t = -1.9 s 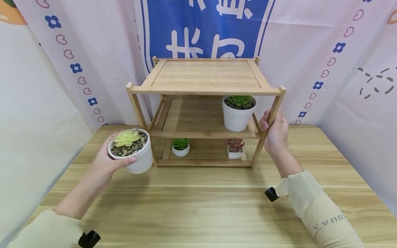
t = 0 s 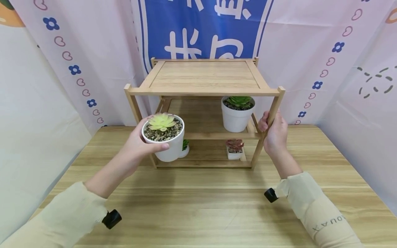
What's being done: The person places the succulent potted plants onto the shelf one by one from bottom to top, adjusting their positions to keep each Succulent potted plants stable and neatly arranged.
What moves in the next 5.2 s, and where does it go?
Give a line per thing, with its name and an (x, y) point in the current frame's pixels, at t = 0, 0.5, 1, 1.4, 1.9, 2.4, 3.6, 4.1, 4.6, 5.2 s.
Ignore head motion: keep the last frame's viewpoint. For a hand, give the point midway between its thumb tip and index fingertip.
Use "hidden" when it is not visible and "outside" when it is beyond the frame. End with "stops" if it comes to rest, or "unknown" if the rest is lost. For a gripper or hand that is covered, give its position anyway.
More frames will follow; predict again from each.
pale yellow-green succulent in a white pot: (165, 136) (167, 127) (168, 120) (169, 116) (171, 113) (177, 112) (193, 112) (199, 112) (203, 113) hidden
left hand: (158, 130) (160, 119) (162, 111) (163, 105) (165, 100) (170, 99) (186, 99) (191, 100) (195, 101) unknown

